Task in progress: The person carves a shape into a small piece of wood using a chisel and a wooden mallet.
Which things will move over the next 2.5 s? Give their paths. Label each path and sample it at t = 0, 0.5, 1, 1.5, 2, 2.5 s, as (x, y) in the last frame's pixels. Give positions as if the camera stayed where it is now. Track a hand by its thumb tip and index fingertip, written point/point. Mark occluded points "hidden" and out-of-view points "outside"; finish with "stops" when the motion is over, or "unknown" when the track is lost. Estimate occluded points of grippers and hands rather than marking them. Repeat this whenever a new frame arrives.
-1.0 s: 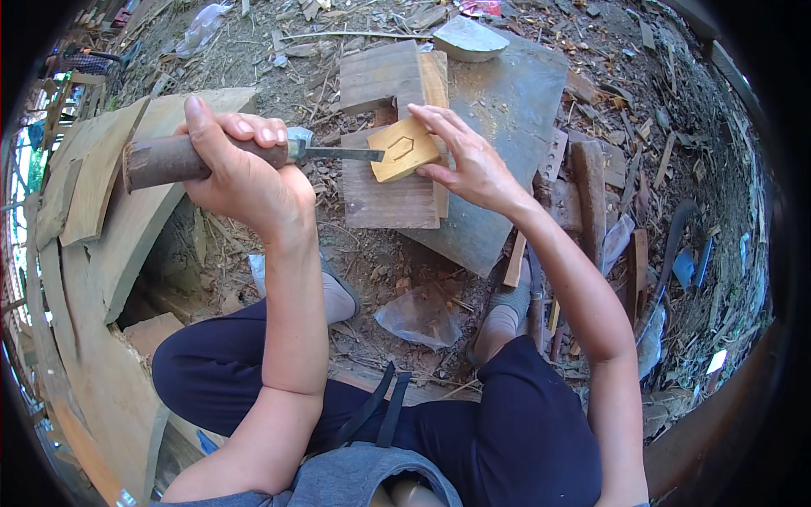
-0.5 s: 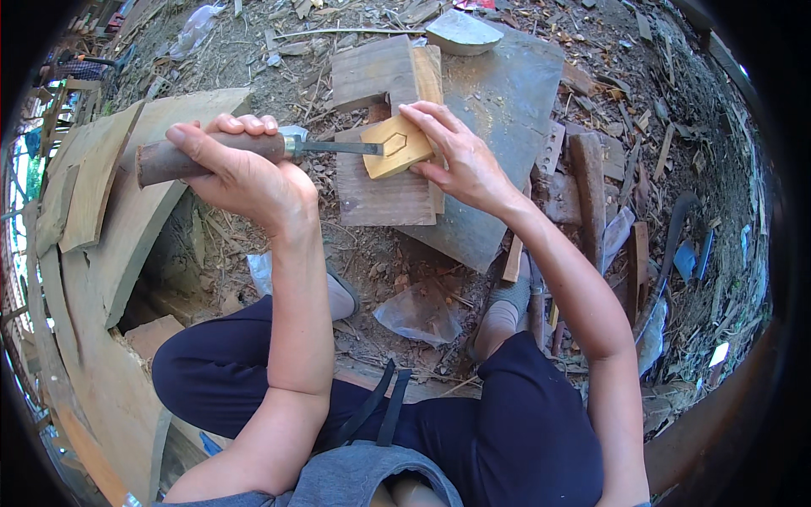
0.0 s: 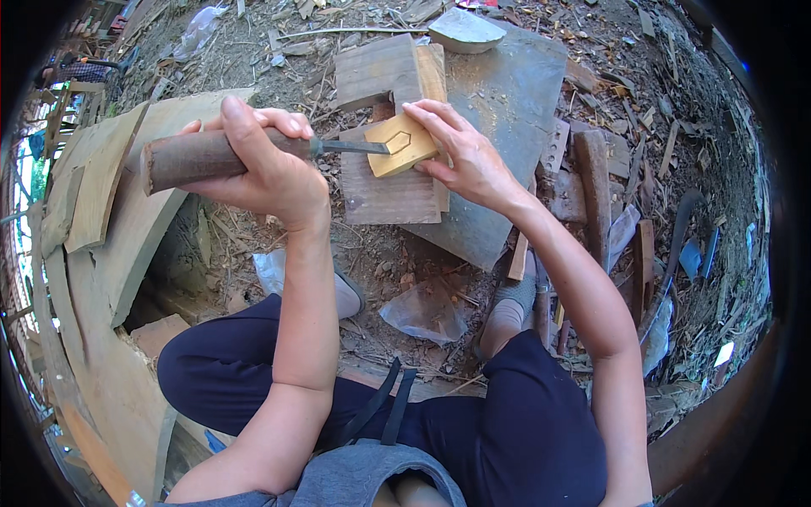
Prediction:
wooden-handled chisel: (266, 152) (271, 148) (271, 123) (307, 86) (338, 60) (325, 64)
wooden mallet: (596, 200) (596, 200) (596, 200) (613, 233) hidden hidden
left hand: (237, 98)/(202, 124) (256, 98)/(186, 124) (273, 74)/(195, 92) (323, 56)/(268, 57) (360, 35)/(322, 31) (337, 43)/(300, 38)
right hand: (427, 162)/(410, 106) (425, 162)/(413, 105) (591, 229)/(614, 211) (601, 246)/(613, 228) unknown

